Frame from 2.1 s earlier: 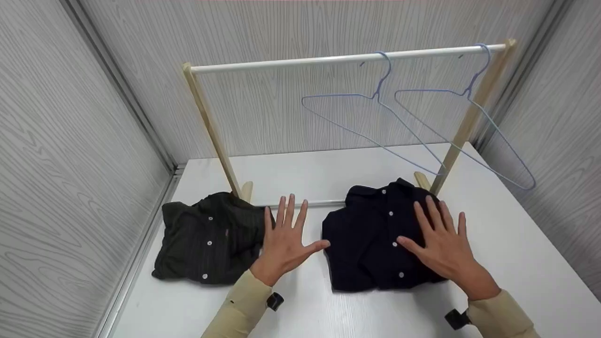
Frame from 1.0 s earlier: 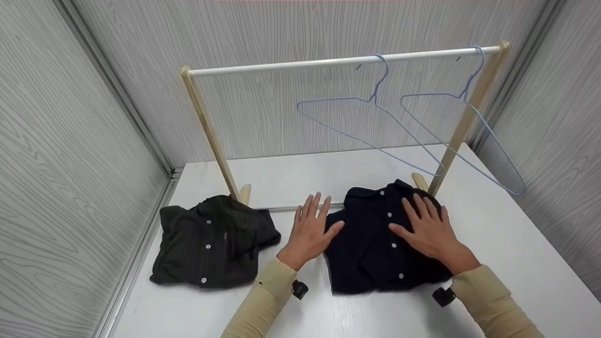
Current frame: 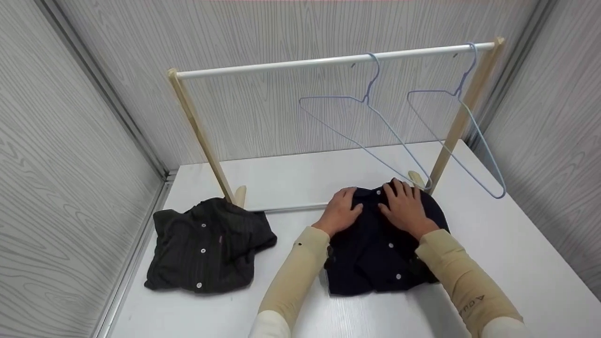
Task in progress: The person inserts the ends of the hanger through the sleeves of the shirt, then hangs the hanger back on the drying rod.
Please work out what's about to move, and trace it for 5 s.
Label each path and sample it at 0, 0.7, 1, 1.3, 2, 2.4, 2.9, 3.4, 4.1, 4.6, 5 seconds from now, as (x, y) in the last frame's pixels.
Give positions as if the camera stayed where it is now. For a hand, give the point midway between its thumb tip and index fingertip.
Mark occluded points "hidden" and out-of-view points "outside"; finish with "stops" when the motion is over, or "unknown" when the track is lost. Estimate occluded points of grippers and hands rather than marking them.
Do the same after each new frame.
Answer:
left hand: (354, 192) (364, 198) (368, 197) (366, 196) (360, 198) (356, 182) (346, 192) (344, 200) (345, 219) stops
right hand: (378, 189) (385, 195) (394, 197) (401, 190) (414, 197) (409, 198) (426, 200) (429, 205) (426, 215) (424, 211) (434, 180)

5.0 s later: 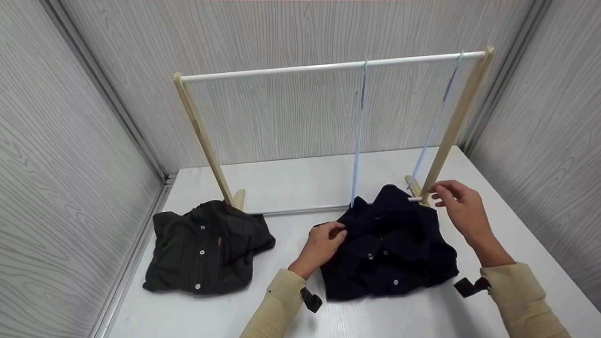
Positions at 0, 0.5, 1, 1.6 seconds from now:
right hand: (429, 182) (416, 158) (391, 142) (396, 149)

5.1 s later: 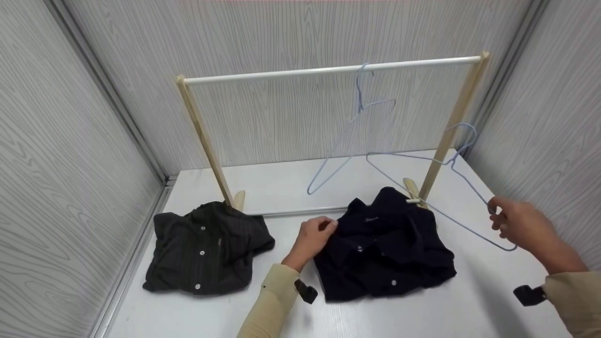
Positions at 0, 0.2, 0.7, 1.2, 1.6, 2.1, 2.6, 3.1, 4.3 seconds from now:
blue wire hanger: (448, 185) (442, 190) (432, 200) (435, 205) (418, 216) (397, 219) (380, 221) (369, 220) (358, 217)
left hand: (334, 217) (332, 213) (330, 207) (330, 206) (335, 208) (343, 211) (354, 209) (362, 207) (355, 199)
right hand: (486, 214) (489, 218) (488, 216) (491, 211) (471, 214) (451, 215) (432, 214) (418, 211) (405, 222)

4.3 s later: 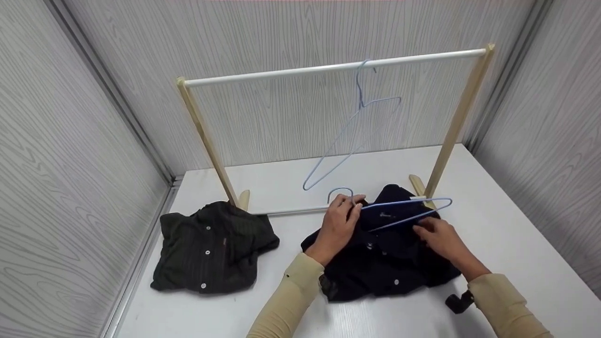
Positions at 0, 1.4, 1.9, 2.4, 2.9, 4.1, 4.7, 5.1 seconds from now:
blue wire hanger: (362, 216) (359, 216) (359, 213) (361, 214) (366, 216) (383, 215) (392, 213) (396, 214)
right hand: (411, 220) (439, 200) (441, 205) (448, 200) (449, 197) (426, 205) stops

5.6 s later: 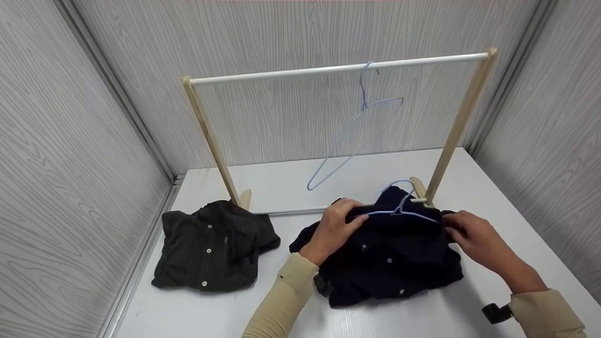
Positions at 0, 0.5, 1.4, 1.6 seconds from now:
navy button-up shirt: (387, 251) (392, 251) (399, 243) (403, 243)
blue wire hanger: (397, 217) (404, 213) (423, 197) (424, 195)
left hand: (361, 207) (358, 208) (308, 202) (294, 189)
right hand: (439, 221) (457, 216) (480, 206) (481, 204)

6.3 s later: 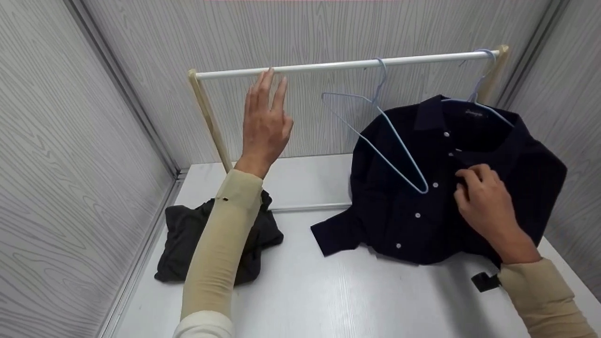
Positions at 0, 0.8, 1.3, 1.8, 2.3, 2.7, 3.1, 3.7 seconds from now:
dark green button-up shirt: (214, 238) (214, 238) (214, 238) (214, 238) (216, 243) (218, 242) (237, 245) (274, 245)

